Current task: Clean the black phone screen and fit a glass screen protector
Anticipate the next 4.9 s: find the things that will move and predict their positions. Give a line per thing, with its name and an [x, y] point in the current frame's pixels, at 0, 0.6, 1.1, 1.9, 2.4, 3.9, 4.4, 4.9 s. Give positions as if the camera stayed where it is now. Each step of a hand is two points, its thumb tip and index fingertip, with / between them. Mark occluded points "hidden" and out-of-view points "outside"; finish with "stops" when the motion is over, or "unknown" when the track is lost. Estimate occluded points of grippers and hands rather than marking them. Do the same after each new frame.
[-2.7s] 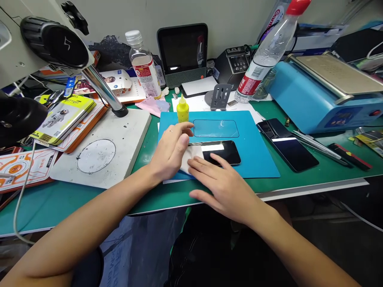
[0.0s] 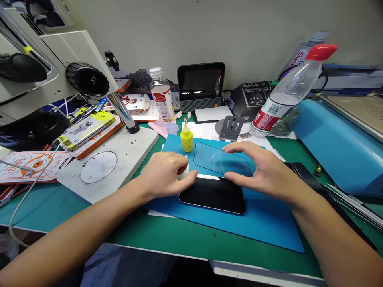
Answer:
white cleaning wipe: [184, 171] [172, 163] [161, 165] [161, 165] [161, 165] [161, 165] hidden hidden
glass screen protector: [221, 161] [220, 163] [215, 163] [201, 167] [208, 172] [223, 183] [217, 179] [215, 180]
black smartphone: [212, 194] [212, 194] [212, 194] [212, 194] [212, 194] [211, 186] [212, 181] [211, 181]
left hand: [194, 170]/[175, 177] [169, 154]/[163, 160] [212, 196]/[197, 153] [209, 193]/[207, 152] [208, 196]/[212, 146] [195, 196]/[205, 163] [191, 199]/[192, 162] [188, 197]/[188, 165]
right hand: [224, 172]/[223, 153] [222, 174]/[221, 153] [225, 182]/[223, 157] [212, 190]/[201, 164] [278, 188]/[233, 134] [236, 198]/[228, 174] [235, 194]/[227, 170] [235, 195]/[225, 169]

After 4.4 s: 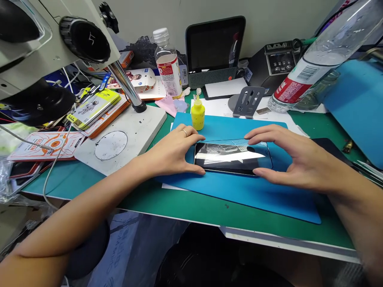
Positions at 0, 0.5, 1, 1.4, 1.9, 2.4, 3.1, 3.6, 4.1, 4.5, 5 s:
glass screen protector: [233, 156] [231, 157] [230, 157] [229, 158] [229, 158] [227, 159] stops
left hand: [204, 175]/[206, 140] [202, 174]/[201, 144] stops
right hand: [253, 170]/[246, 146] [252, 172]/[242, 146] [252, 172]/[239, 149] [251, 173]/[238, 151] [251, 175]/[235, 153] [249, 176]/[234, 157] [250, 176]/[234, 149] [248, 178]/[234, 144] stops

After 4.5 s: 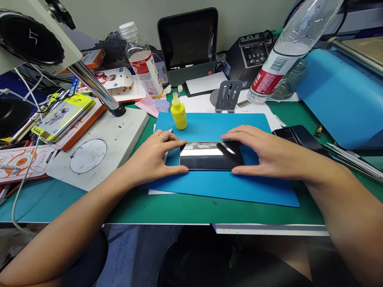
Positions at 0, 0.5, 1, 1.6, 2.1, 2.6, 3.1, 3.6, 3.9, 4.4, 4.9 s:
left hand: [187, 168]/[187, 144] [188, 168]/[188, 143] [188, 168]/[188, 143] [177, 164]/[184, 142] [184, 170]/[185, 142] [185, 168]/[185, 143] [185, 169]/[184, 144] [185, 165]/[184, 139] [156, 139]/[182, 134] [190, 177]/[185, 140] [190, 170]/[187, 143]
right hand: [233, 172]/[219, 139] [233, 172]/[219, 140] [233, 174]/[219, 140] [235, 174]/[220, 139] [235, 173]/[220, 139] [235, 172]/[220, 138] [235, 173]/[220, 140] [233, 157]/[221, 137] [234, 144]/[224, 139] stops

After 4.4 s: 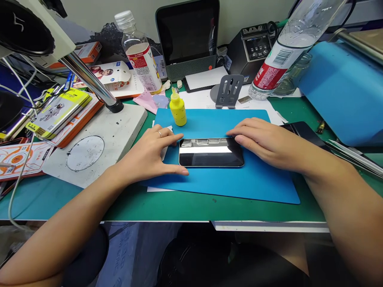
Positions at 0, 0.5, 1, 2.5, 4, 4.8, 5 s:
glass screen protector: [211, 152] [211, 153] [213, 151] [221, 142] [225, 143] [233, 147] [233, 147]
black smartphone: [211, 153] [211, 153] [213, 152] [221, 143] [225, 144] [233, 148] [233, 148]
left hand: [189, 174]/[184, 137] [190, 167]/[187, 140] [190, 166]/[186, 142] [218, 171]/[209, 129] [208, 158]/[209, 132] [167, 135]/[162, 134] [167, 137]/[161, 140]
right hand: [236, 138]/[225, 136] [235, 140]/[223, 136] [231, 169]/[215, 136] [242, 141]/[216, 124] [236, 125]/[223, 128] [234, 127]/[221, 124] [233, 129]/[221, 125]

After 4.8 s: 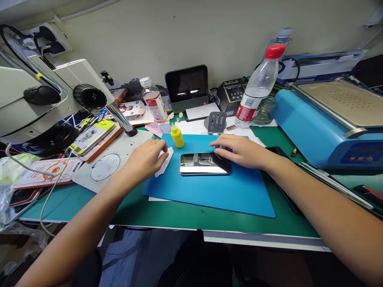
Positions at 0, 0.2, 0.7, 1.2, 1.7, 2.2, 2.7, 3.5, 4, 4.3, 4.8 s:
white cleaning wipe: [165, 161] [163, 162] [204, 155] [224, 132] [209, 161] [200, 174] [225, 173] [224, 172] [216, 174] [219, 173] [225, 172]
left hand: [166, 154]/[163, 153] [167, 156]/[162, 158] [202, 151]/[199, 152] [198, 156]/[204, 145] [203, 163]/[211, 149] [198, 200]/[208, 171] [231, 216]/[228, 170] [224, 200]/[229, 169] [212, 205]/[219, 174] [215, 198]/[220, 171] [224, 197]/[229, 170]
right hand: [216, 150]/[209, 147] [215, 151]/[209, 148] [211, 159]/[208, 153] [225, 134]/[221, 132] [229, 145]/[211, 149] [238, 135]/[216, 144] [244, 134]/[216, 145] stops

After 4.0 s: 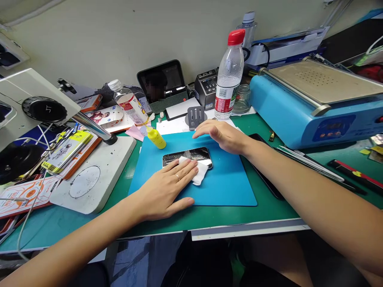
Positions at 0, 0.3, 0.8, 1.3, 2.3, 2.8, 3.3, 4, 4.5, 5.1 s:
white cleaning wipe: [196, 171] [199, 169] [205, 166] [203, 166] [205, 167] [208, 167] [196, 171] [194, 169] [196, 169] [203, 156]
left hand: [195, 202]/[201, 170] [198, 194]/[202, 166] [206, 192]/[210, 164] [204, 186]/[208, 163] [197, 179]/[208, 165] [197, 178]/[213, 165] [184, 183]/[200, 168] [184, 178]/[199, 165] [185, 180]/[201, 166] [198, 165]/[206, 151]
right hand: [212, 127]/[193, 140] [212, 127]/[193, 141] [212, 127]/[193, 139] [212, 127]/[193, 139] [214, 126]/[194, 140] [214, 127]/[194, 139] [213, 126]/[193, 140] [213, 128]/[194, 140] [213, 127]/[194, 140] [213, 128]/[189, 131]

